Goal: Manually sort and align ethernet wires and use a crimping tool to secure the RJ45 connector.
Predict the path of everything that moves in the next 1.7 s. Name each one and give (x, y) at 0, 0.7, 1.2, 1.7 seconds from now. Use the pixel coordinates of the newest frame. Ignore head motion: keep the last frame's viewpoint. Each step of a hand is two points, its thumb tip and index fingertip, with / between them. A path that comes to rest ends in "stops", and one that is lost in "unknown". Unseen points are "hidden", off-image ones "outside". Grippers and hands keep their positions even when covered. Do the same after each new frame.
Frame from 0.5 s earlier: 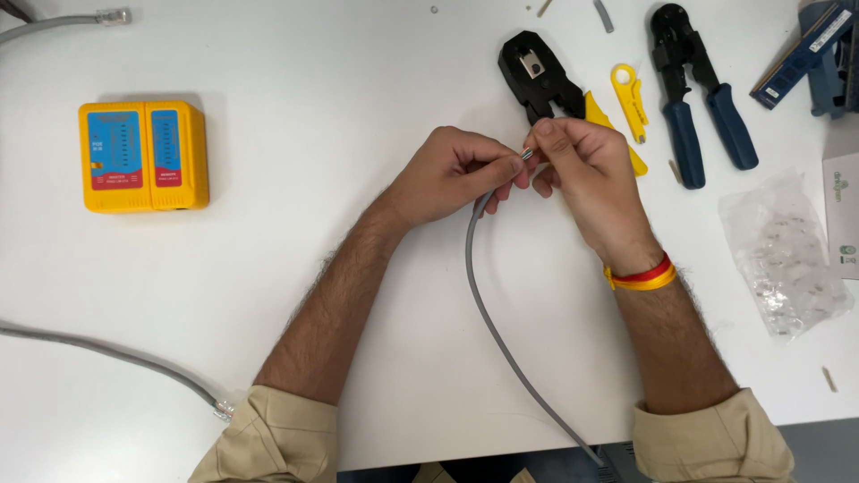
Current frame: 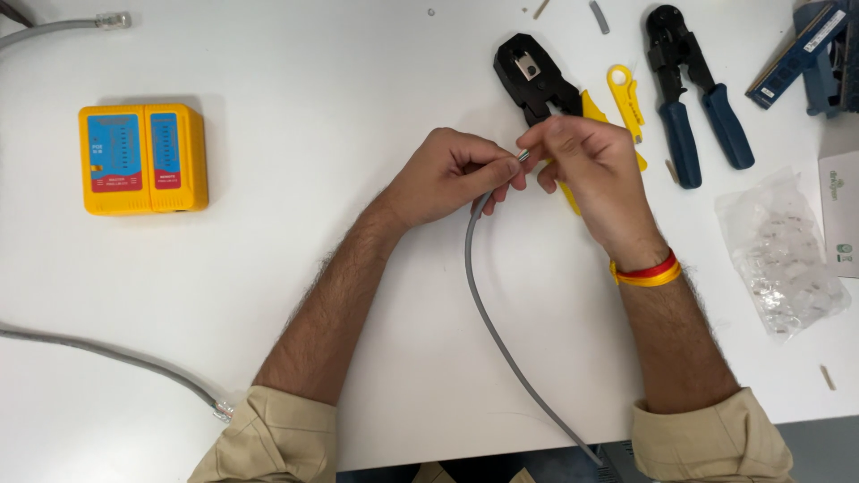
right hand: (542, 129)/(524, 150) (534, 133)/(521, 147) (546, 124)/(533, 146) (706, 31)/(759, 22)

